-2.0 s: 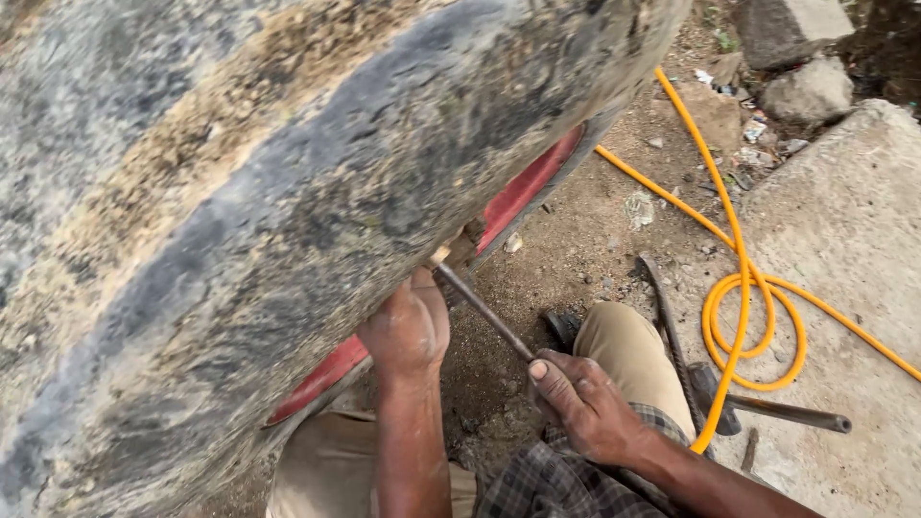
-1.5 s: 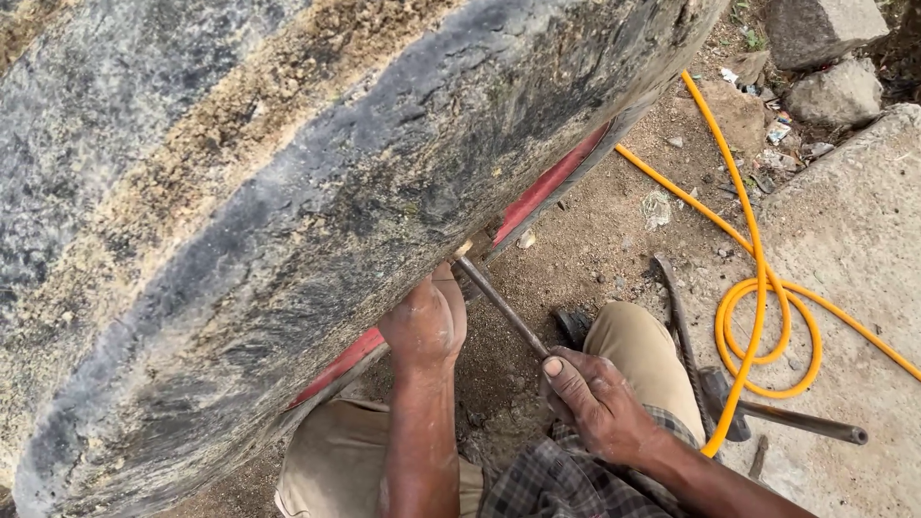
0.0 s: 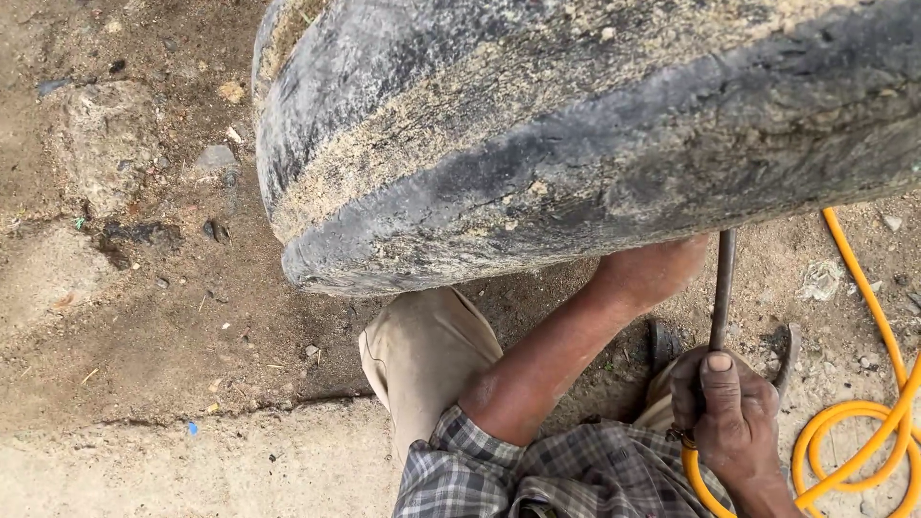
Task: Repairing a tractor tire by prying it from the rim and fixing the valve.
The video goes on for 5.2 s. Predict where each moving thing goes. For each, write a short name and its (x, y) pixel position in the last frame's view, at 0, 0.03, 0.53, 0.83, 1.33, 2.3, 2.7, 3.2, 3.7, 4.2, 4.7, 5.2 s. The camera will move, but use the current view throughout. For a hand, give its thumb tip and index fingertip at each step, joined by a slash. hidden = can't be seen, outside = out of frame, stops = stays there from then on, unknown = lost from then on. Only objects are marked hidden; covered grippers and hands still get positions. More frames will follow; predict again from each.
metal air inflator wand with yellow hose: (719, 317) (720, 316) (711, 322) (701, 315) (695, 316) (676, 311) (681, 311) (677, 314) (662, 315) (660, 314) (669, 316) (671, 316)
left hand: (697, 233)/(702, 237) (700, 236)/(704, 239) (674, 234)/(674, 253) (638, 233)/(641, 252) (626, 252)/(616, 276) (612, 243)/(603, 268) (631, 234)/(630, 245) (638, 186)/(647, 186) (635, 187)/(649, 185) stops
right hand: (719, 352)/(678, 376) (719, 352)/(678, 375) (715, 353)/(678, 380) (709, 350)/(673, 380) (706, 350)/(675, 390) (689, 345)/(652, 378) (693, 346)/(655, 380) (688, 347)/(651, 387) (676, 349)/(641, 387) (678, 349)/(640, 386) (685, 349)/(649, 389) (691, 348)/(651, 389)

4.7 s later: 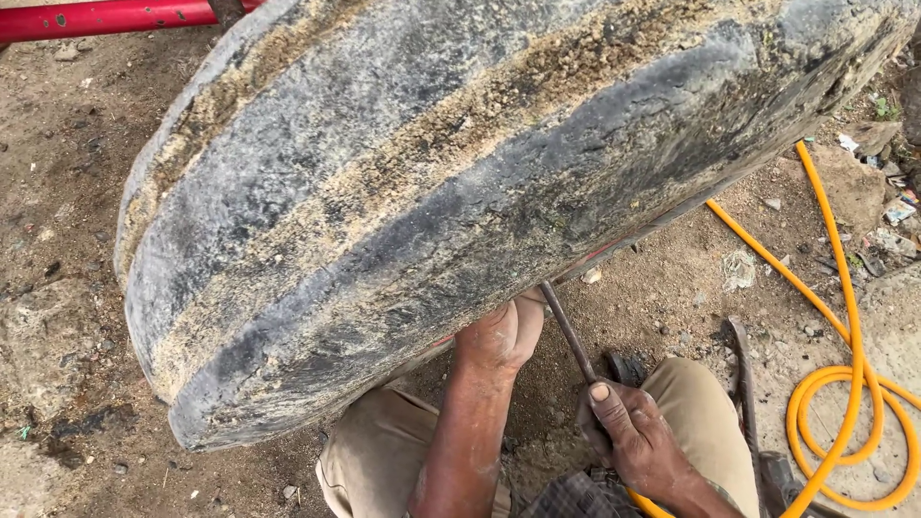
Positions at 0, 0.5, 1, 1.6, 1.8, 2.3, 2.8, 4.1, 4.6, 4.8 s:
metal air inflator wand with yellow hose: (580, 355) (580, 355) (583, 356) (582, 354) (574, 349) (566, 345) (566, 352) (543, 369) (557, 368) (556, 370)
left hand: (495, 263)/(509, 260) (495, 262)/(510, 260) (495, 267)/(505, 263) (491, 259)/(513, 249) (507, 268)/(522, 273) (499, 263)/(531, 246) (503, 251)/(534, 246) (463, 282)/(475, 264) (459, 281)/(482, 258) (462, 280)/(490, 258)
right hand: (598, 384)/(587, 429) (601, 382)/(588, 429) (599, 383)/(587, 428) (600, 388)/(588, 432) (594, 386)/(584, 424) (593, 383)/(583, 426) (591, 384)/(579, 420) (570, 402)/(560, 420) (578, 398)/(577, 444) (580, 398)/(578, 445)

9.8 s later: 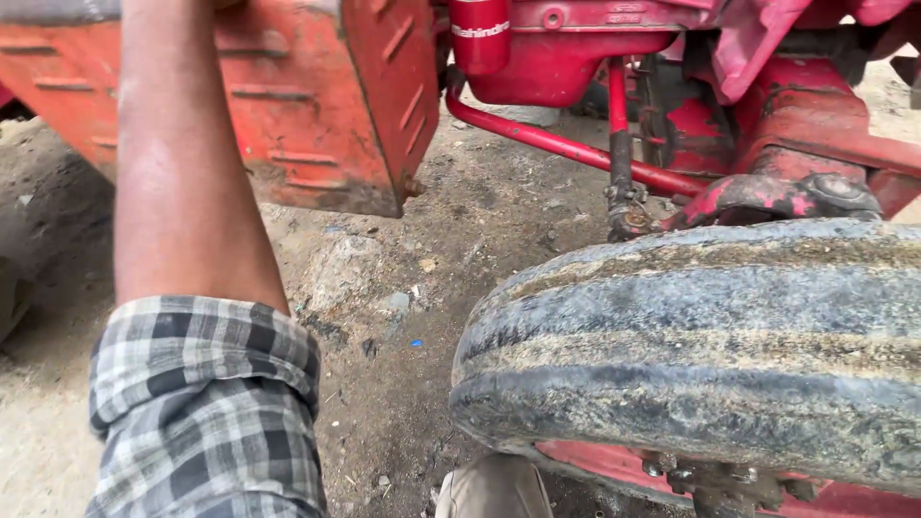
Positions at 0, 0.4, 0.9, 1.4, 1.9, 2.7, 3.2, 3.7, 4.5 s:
red dial tire pressure gauge: hidden hidden (454, 435) hidden outside outside outside outside outside

